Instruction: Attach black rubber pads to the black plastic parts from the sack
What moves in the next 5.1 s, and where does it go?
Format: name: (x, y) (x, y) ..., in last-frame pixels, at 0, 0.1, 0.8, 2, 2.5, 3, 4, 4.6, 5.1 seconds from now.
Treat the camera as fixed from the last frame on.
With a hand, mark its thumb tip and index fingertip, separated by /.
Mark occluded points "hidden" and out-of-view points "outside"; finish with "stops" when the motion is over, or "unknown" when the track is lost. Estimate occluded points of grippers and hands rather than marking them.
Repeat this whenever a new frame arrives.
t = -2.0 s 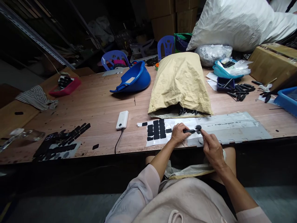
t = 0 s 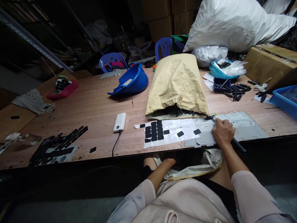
small hammer with dark handle: (215, 121) (215, 121) (214, 121) (217, 121) (194, 134) (196, 132) (214, 124) stops
right hand: (215, 124)/(216, 119) (215, 124)/(216, 119) (215, 125)/(216, 120) (218, 123)/(217, 120) (196, 137)/(191, 130) (199, 136)/(195, 129) (216, 126)/(215, 123) stops

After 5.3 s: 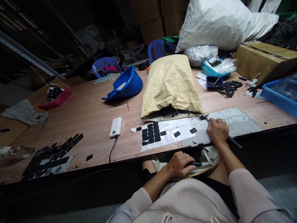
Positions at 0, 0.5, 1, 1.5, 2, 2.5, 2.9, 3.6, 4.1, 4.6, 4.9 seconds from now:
small hammer with dark handle: (208, 121) (208, 120) (208, 121) (208, 121) (208, 120) (195, 131) (190, 133) (189, 133) (188, 135) (195, 130) (208, 123)
black plastic part: hidden hidden (175, 111) (175, 120) (182, 130) stops
left hand: (193, 164)/(193, 161) (185, 167)/(184, 165) (180, 111)/(175, 111) (175, 123)/(175, 121) (184, 133)/(183, 130) stops
right hand: (210, 122)/(210, 120) (210, 122)/(210, 120) (209, 123)/(210, 120) (209, 123)/(210, 120) (210, 123)/(210, 120) (197, 133)/(195, 129) (192, 136)/(189, 131) (192, 136)/(187, 130) (192, 138)/(186, 132) (197, 135)/(193, 128) (210, 126)/(207, 123)

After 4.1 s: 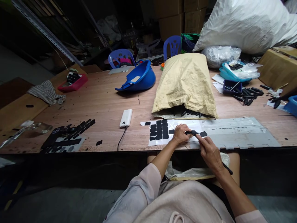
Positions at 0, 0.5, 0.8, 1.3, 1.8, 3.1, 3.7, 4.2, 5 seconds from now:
small hammer with dark handle: (198, 138) (206, 134) (220, 129) (218, 126) (217, 126) (218, 127) (218, 126) (208, 130) (201, 132)
black plastic part: hidden hidden hidden hidden hidden (184, 120) (190, 132) stops
left hand: (191, 135)/(192, 133) (191, 135)/(193, 133) (191, 135)/(192, 133) (190, 136)/(192, 133) (187, 160)/(187, 159) (183, 123)/(183, 122) (189, 135)/(189, 131) stops
right hand: (201, 141)/(196, 134) (208, 139)/(204, 132) (221, 132)/(219, 128) (220, 129)/(219, 125) (220, 130)/(220, 126) (219, 129)/(219, 127) (220, 128)/(220, 126) (210, 132)/(207, 130) (203, 137)/(198, 129)

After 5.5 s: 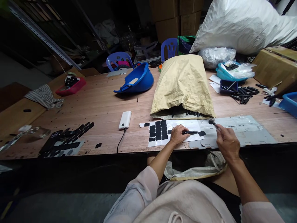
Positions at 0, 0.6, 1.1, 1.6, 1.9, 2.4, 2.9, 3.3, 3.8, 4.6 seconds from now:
small hammer with dark handle: (216, 126) (220, 126) (221, 125) (221, 125) (220, 125) (221, 125) (221, 126) (224, 124) (205, 135) (200, 136)
black plastic part: (190, 132) (189, 132) (200, 163) hidden hidden hidden hidden hidden hidden hidden
left hand: (188, 135)/(189, 131) (188, 132)/(188, 132) (196, 161)/(197, 159) (184, 165)/(184, 163) (183, 132)/(182, 134) (174, 114)/(173, 114) (190, 135)/(190, 133) stops
right hand: (218, 130)/(216, 124) (222, 128)/(223, 125) (222, 128)/(222, 126) (222, 127)/(222, 126) (222, 127)/(222, 126) (222, 128)/(222, 126) (222, 127)/(223, 126) (224, 127)/(223, 125) (206, 138)/(203, 133) (203, 139)/(199, 132)

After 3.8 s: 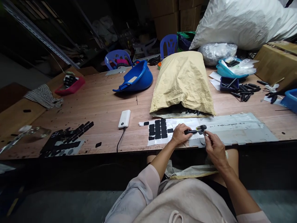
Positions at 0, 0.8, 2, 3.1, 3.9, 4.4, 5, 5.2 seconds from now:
small hammer with dark handle: (205, 133) (200, 134) (219, 124) (219, 122) (219, 123) (219, 123) (203, 133) (198, 134)
right hand: (206, 136)/(203, 131) (203, 137)/(199, 130) (220, 125)/(220, 122) (220, 124)/(221, 122) (219, 125)/(220, 122) (220, 124)/(220, 122) (204, 136)/(200, 132) (199, 136)/(196, 131)

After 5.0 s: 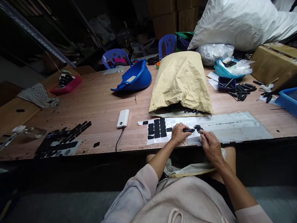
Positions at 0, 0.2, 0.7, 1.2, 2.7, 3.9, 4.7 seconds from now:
small hammer with dark handle: (201, 132) (196, 132) (199, 130) (213, 126) (215, 120) stops
right hand: (202, 134)/(199, 131) (198, 134)/(194, 129) (200, 133)/(196, 126) (215, 128)/(212, 123) (216, 122)/(216, 119) stops

